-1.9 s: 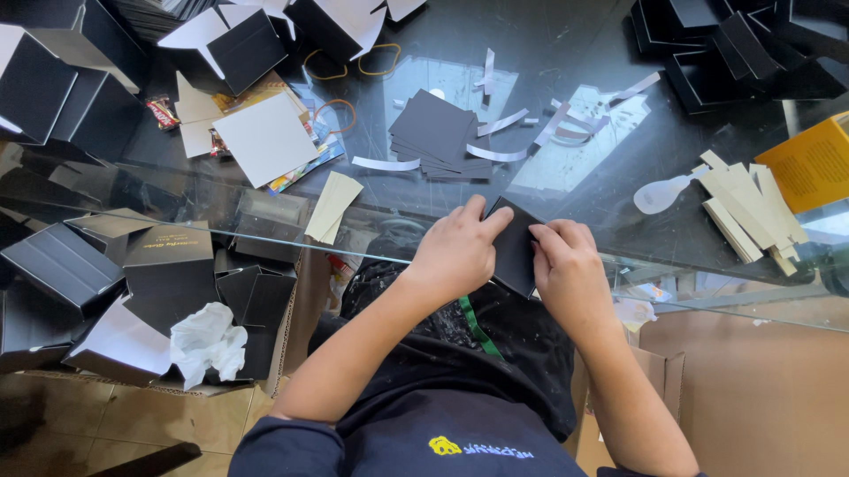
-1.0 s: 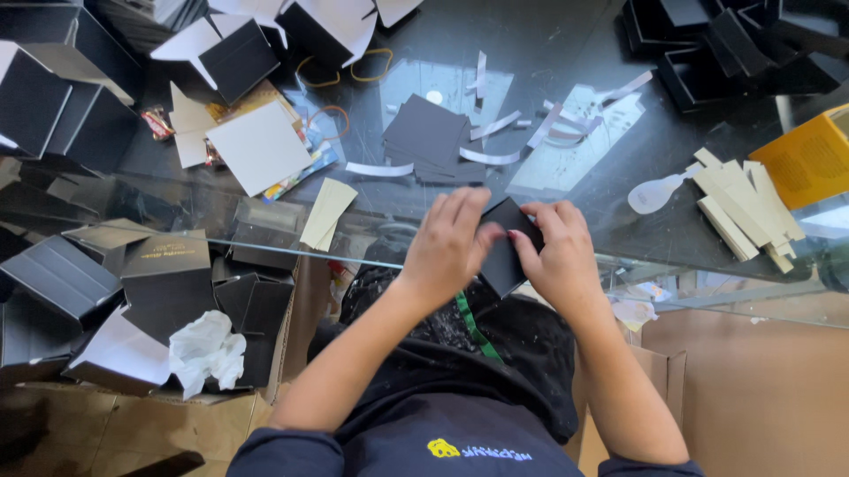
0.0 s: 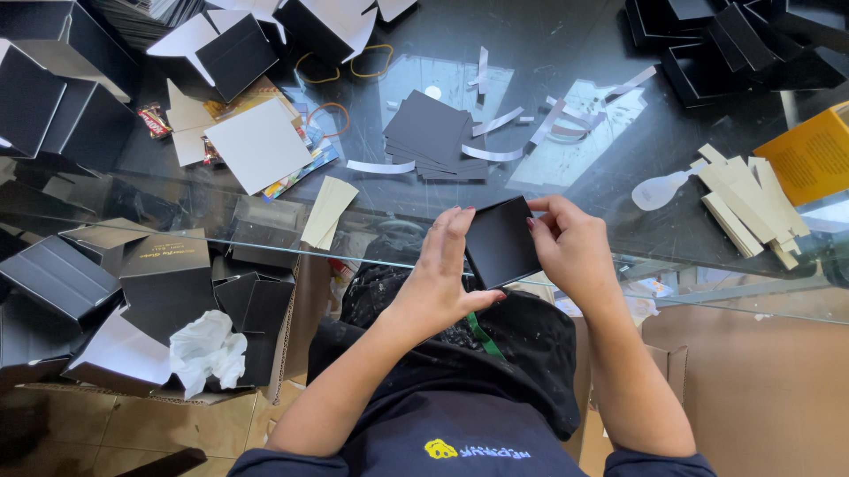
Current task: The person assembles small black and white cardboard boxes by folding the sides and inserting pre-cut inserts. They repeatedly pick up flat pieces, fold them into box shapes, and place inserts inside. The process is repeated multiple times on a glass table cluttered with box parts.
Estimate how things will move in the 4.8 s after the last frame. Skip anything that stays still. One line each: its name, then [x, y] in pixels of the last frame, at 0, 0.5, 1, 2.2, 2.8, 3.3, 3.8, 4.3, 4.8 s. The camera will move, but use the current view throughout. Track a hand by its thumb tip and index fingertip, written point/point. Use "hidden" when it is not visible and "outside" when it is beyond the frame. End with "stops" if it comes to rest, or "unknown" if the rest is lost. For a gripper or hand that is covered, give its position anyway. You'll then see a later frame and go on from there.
small black box tray: [504, 242] [497, 242] [512, 242] [513, 244] [539, 229] [538, 232] [519, 233] [529, 236] [531, 233]
left hand: [498, 294]/[474, 207] [497, 295]/[477, 214] [494, 240]/[495, 221] [482, 248]/[488, 215] [517, 235]/[517, 220] [520, 225]/[524, 219] [506, 253]/[504, 237] [500, 242]/[503, 212] [501, 249]/[504, 214]
right hand: [537, 224]/[527, 208] [527, 226]/[525, 216] [525, 240]/[533, 220] [548, 251]/[550, 248] [559, 244]/[558, 238] [552, 242]/[542, 216] [517, 245]/[512, 215] [551, 246]/[555, 221] [548, 242]/[562, 225]

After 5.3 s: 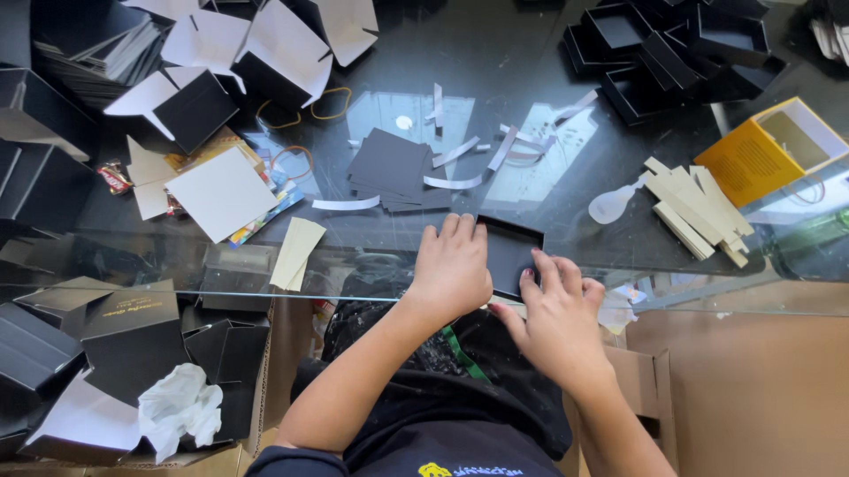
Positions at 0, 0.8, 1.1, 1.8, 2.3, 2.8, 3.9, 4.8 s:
small black box tray: [508, 257] [528, 12] stops
black and white folding box: [283, 56] [283, 56] [287, 41] [463, 260] [457, 269] [458, 253] [483, 279] [473, 273]
left hand: [475, 266]/[477, 229] [432, 241]/[426, 215] [417, 235]/[419, 220] [427, 227]/[434, 223] [418, 243]/[416, 232] [417, 252]/[401, 248] [424, 251]/[439, 241] [428, 261]/[424, 265]
right hand: [496, 308]/[527, 280] [388, 123]/[386, 108] [315, 121]/[311, 94] [465, 225]/[457, 219] [457, 226]/[448, 220] [494, 230]/[495, 229] [467, 227]/[457, 225] [486, 253]/[477, 198]

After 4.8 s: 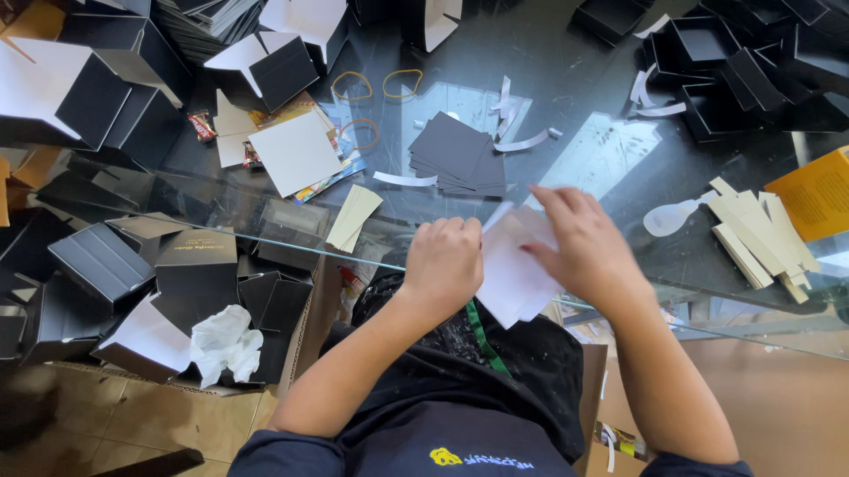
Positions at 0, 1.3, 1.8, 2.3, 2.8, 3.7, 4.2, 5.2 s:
black and white folding box: [515, 265] [528, 277] [521, 282] [524, 287] [530, 259] [532, 267] stops
white and tan cardboard square: [295, 152] [295, 152] [295, 152] [295, 152] [296, 148] [534, 210] [529, 215] [567, 211]
white and tan cardboard square: hidden hidden hidden hidden hidden [293, 132] [323, 130] [427, 208]
left hand: [473, 246]/[468, 249] [499, 246]/[492, 217] [496, 239]/[498, 235] [491, 244]/[491, 247] [282, 157]/[237, 139] [301, 159]/[292, 129] [289, 150]/[303, 142] [399, 230]/[404, 238]
right hand: [531, 248]/[531, 192] [552, 232]/[542, 225] [534, 239]/[529, 228] [540, 250]/[537, 245] [548, 225]/[551, 190] [568, 217]/[561, 219] [565, 220]/[562, 230] [565, 205]/[558, 194]

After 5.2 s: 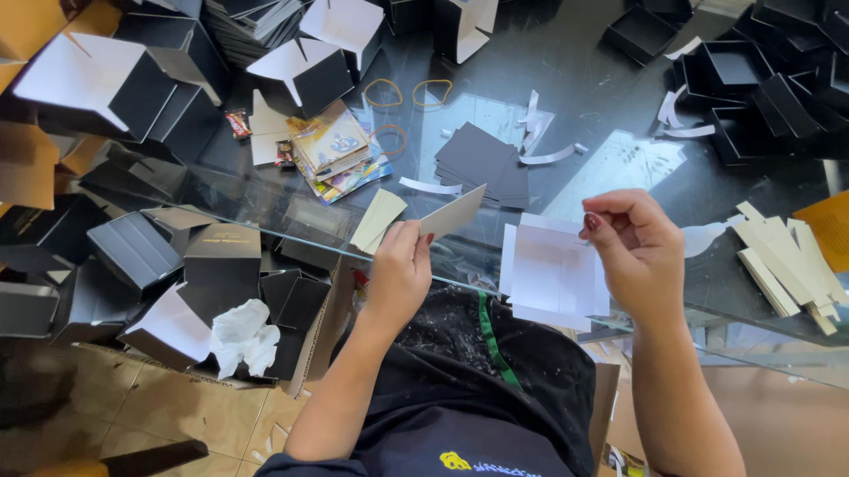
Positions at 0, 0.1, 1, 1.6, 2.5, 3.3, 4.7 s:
black and white folding box: [554, 270] [554, 270] [550, 270] [547, 271] [547, 269] [552, 263] [530, 246]
white and tan cardboard square: [452, 212] [472, 216] [549, 270] [544, 271] [538, 268] [524, 258] [524, 258]
left hand: [423, 232]/[427, 241] [453, 232]/[452, 245] [511, 274]/[507, 232] [507, 277]/[505, 231] [505, 272]/[511, 236] [522, 325]/[532, 266] [504, 301]/[516, 297]
right hand: [591, 216]/[584, 205] [580, 222]/[576, 210] [578, 270]/[590, 253] [575, 267]/[581, 258] [546, 288]/[546, 266] [796, 268]/[786, 261] [560, 304]/[553, 298]

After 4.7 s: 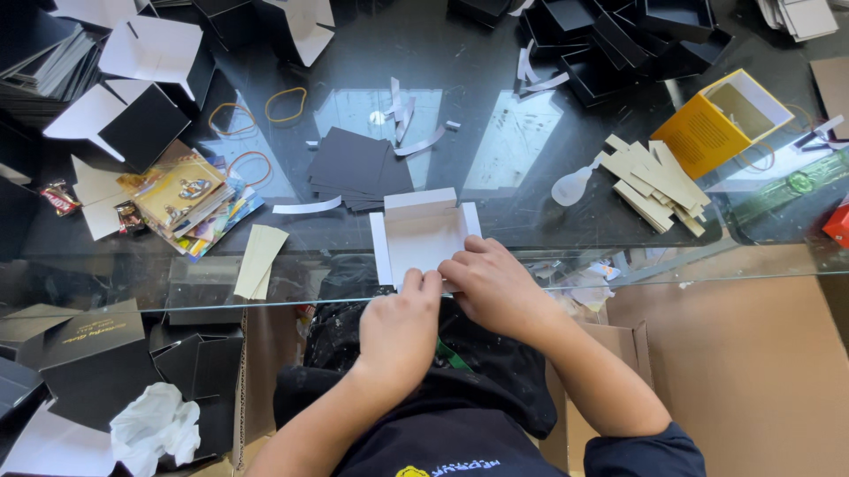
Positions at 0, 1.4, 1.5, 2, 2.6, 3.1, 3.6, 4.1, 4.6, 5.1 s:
tan cardboard strip: hidden [410, 215] [409, 214] [405, 216] [401, 226] [397, 239] stops
tan cardboard strip: hidden hidden hidden hidden hidden [192, 235] [366, 264] [397, 278] [391, 299] hidden
left hand: [416, 303]/[426, 296] [402, 298]/[409, 285] [404, 299]/[408, 285] [426, 302]/[405, 279] [420, 306]/[401, 248] [419, 305]/[390, 259] [419, 305]/[389, 264] [414, 300]/[396, 273] [414, 300]/[422, 285] [413, 298]/[428, 285]
right hand: [468, 289]/[459, 286] [452, 234]/[448, 232] [450, 230]/[448, 232] [446, 219]/[436, 199] [299, 244]/[287, 239] [347, 206]/[350, 210] [447, 245]/[438, 247] [457, 257]/[450, 263] [455, 268]/[459, 274] [473, 279]/[468, 274]

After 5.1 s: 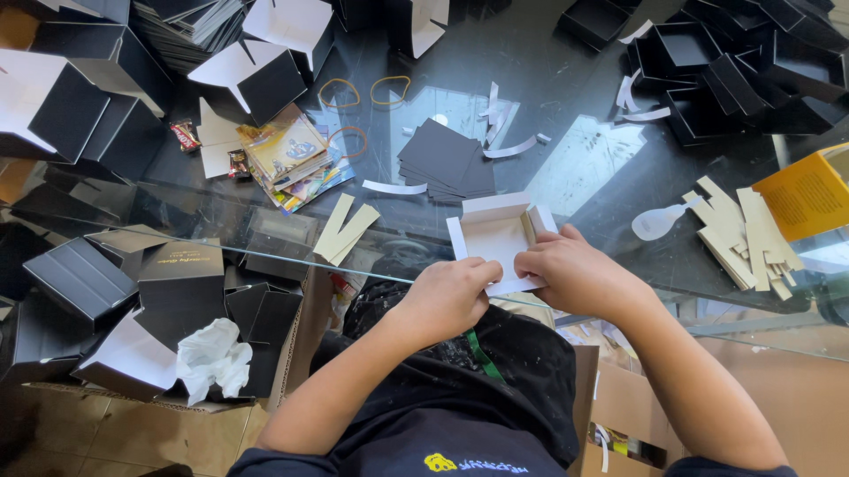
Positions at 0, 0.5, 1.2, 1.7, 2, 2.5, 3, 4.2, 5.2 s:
black and white folding box: [501, 244] [503, 246] [532, 242] [506, 245] [480, 239] [494, 243] [491, 254] stops
tan cardboard strip: hidden hidden [354, 212] [385, 224] [536, 287] [546, 215] [488, 277] hidden hidden
left hand: [478, 294]/[495, 285] [476, 292]/[486, 291] [348, 230]/[341, 224] [376, 236]/[377, 229] [515, 294]/[518, 297] [497, 315]/[478, 285] [473, 306]/[478, 266] [467, 304]/[486, 290] [475, 299]/[480, 289]
right hand: [537, 290]/[533, 284] [540, 292]/[548, 291] [559, 303]/[548, 249] [539, 302]/[547, 265] [510, 297]/[501, 276] [549, 228]/[552, 221] [518, 276]/[516, 280] [524, 302]/[538, 302] [528, 296]/[533, 281]

